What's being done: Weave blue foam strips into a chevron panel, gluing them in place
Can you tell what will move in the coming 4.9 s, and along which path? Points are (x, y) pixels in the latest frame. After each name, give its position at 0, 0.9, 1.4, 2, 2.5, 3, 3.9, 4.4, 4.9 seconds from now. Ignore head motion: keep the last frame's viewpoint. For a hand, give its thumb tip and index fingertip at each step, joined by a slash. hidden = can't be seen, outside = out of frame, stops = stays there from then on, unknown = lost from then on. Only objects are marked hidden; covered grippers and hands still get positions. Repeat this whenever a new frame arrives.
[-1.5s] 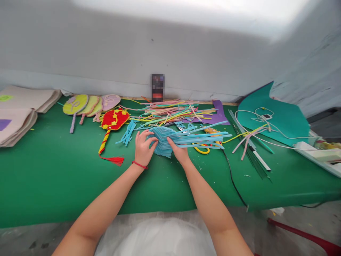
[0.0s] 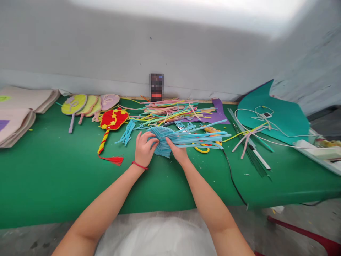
left hand: (158, 142)/(158, 142) (158, 142)/(160, 142) (150, 136)/(151, 136) (155, 139)/(155, 139) (159, 143)/(160, 146) (158, 144)/(159, 147) (146, 135)/(147, 137) (156, 137)/(156, 135) (154, 136)/(153, 135)
right hand: (167, 138)/(166, 137) (167, 138)/(166, 138) (170, 136)/(171, 131) (170, 136)/(170, 132) (165, 140)/(164, 137) (164, 141)/(161, 137) (174, 135)/(177, 128) (173, 134)/(174, 129) (185, 129)/(182, 130)

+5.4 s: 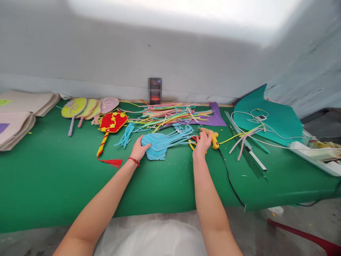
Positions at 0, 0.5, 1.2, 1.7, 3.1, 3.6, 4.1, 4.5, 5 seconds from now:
left hand: (153, 143)/(147, 135) (157, 148)/(158, 138) (159, 148)/(161, 141) (141, 112)/(144, 111) (123, 102)/(123, 101) (129, 110)/(129, 111) (112, 108)/(114, 110) (115, 109)/(117, 109) (128, 108)/(128, 109)
right hand: (202, 132)/(208, 129) (179, 133)/(174, 133) (174, 135)/(170, 134) (167, 142)/(164, 139) (169, 142)/(165, 141) stops

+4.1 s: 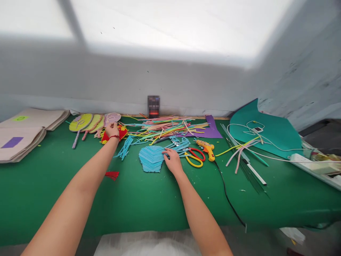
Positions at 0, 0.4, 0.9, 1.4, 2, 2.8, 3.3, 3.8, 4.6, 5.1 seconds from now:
long blue strip: hidden hidden hidden (145, 125) (144, 121) (174, 161) (174, 170) (190, 155) (197, 156) (195, 159)
left hand: (115, 122)/(117, 124) (118, 123)/(119, 123) (129, 122)/(129, 123) (129, 121)/(129, 121) (125, 114)/(127, 115) (145, 148)/(147, 149) (145, 151)/(148, 153) (160, 177)/(162, 163) (152, 160)/(154, 151) (147, 159)/(147, 150)
right hand: (165, 155)/(161, 153) (165, 155)/(161, 153) (165, 155)/(161, 153) (165, 155)/(161, 153) (165, 156)/(161, 154) (162, 153)/(159, 148) (155, 161)/(152, 159) (175, 144)/(171, 144) (180, 144)/(178, 144) (177, 145)/(174, 143)

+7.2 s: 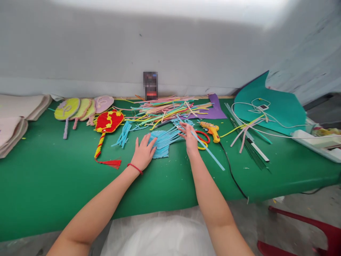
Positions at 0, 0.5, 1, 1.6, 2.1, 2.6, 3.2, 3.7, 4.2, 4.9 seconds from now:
long blue strip: (202, 144) (194, 143) (194, 143) (185, 146) (192, 150) (191, 144) (190, 147) (174, 152) stops
left hand: (155, 148)/(156, 139) (162, 157)/(165, 147) unknown
right hand: (188, 124)/(182, 124) (189, 128)/(185, 131) (187, 128)/(184, 134) (182, 135)/(181, 136) (182, 128)/(181, 130) (176, 128)/(169, 134) (177, 130)/(174, 130) (166, 141)/(165, 137) stops

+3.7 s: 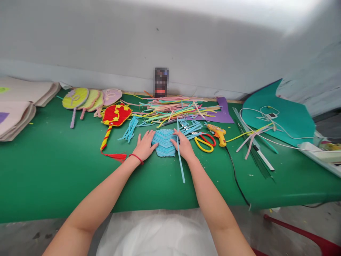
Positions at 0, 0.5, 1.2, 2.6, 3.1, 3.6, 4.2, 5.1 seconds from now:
long blue strip: (179, 151) (178, 152) (178, 152) (168, 125) (175, 139) (178, 149) (183, 154) (182, 153)
left hand: (157, 143)/(156, 132) (158, 143)/(150, 131) (157, 142)/(153, 131) (144, 127)/(145, 127) (155, 134)/(155, 134) (141, 125)/(141, 126) (172, 157)/(174, 144) (168, 159)/(165, 143)
right hand: (172, 140)/(172, 136) (172, 140)/(171, 136) (172, 141)/(171, 137) (199, 129)/(194, 133) (173, 139)/(170, 138) (170, 146)/(171, 148) (173, 149)/(173, 151) (172, 152)/(172, 154)

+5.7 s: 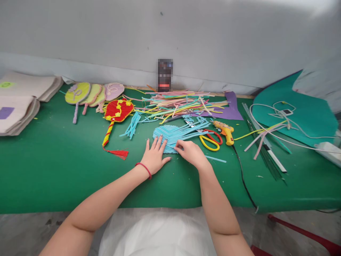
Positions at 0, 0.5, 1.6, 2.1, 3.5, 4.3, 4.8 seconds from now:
long blue strip: (186, 151) (188, 151) (189, 151) (188, 150) (184, 141) (185, 139) (186, 138)
right hand: (176, 149)/(177, 150) (172, 146)/(172, 148) (172, 145)/(170, 146) (172, 146)/(169, 146) (182, 141)/(179, 142) (188, 133)/(186, 134) (224, 133)/(227, 136)

